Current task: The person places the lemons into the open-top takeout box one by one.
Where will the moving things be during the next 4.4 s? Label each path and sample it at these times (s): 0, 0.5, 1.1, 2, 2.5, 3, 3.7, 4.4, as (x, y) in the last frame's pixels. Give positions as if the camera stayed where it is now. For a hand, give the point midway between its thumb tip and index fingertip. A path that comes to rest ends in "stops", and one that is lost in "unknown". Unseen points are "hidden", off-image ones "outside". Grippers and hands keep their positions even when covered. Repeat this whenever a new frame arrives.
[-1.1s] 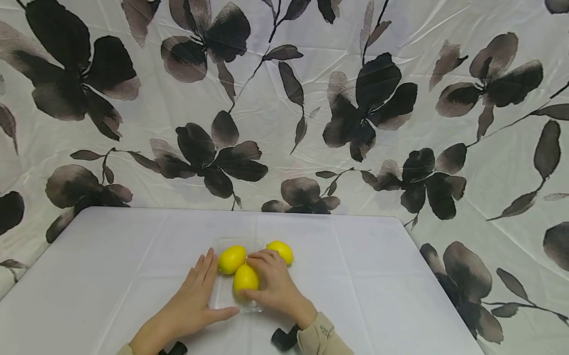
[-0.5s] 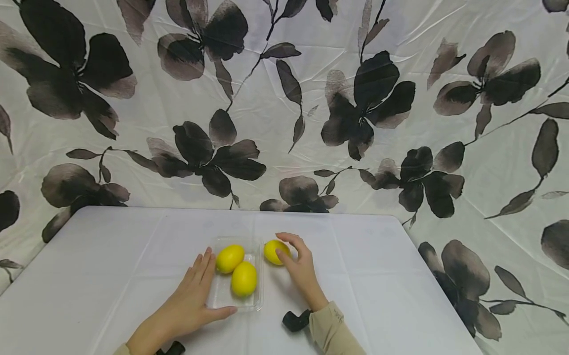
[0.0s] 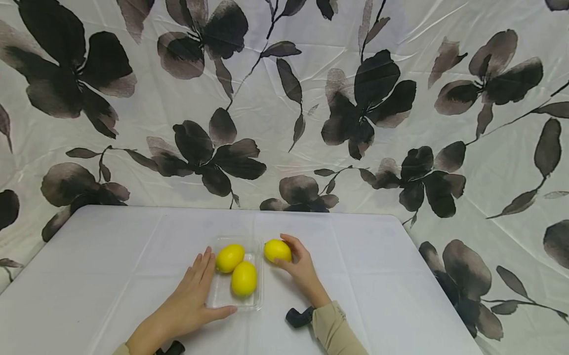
yellow lemon: (277, 252) (274, 254) (269, 259) (275, 258) (279, 250) (267, 248) (230, 265) (223, 278)
right hand: (270, 246) (269, 250) (264, 258) (265, 256) (269, 247) (258, 246) (220, 266) (213, 277)

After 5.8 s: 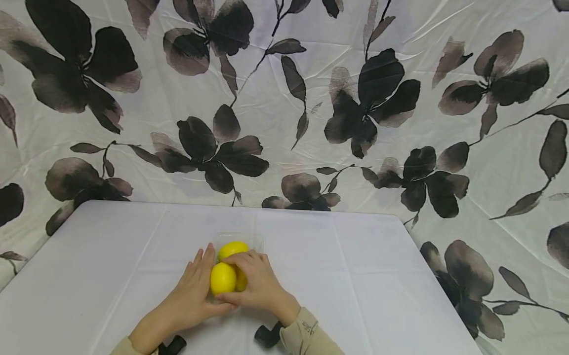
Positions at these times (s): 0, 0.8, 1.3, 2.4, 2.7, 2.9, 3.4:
yellow lemon: (242, 278) (242, 278) (242, 278) (242, 278) (242, 278) (245, 274) (248, 268)
right hand: (213, 276) (209, 280) (213, 280) (214, 279) (213, 278) (217, 273) (226, 264)

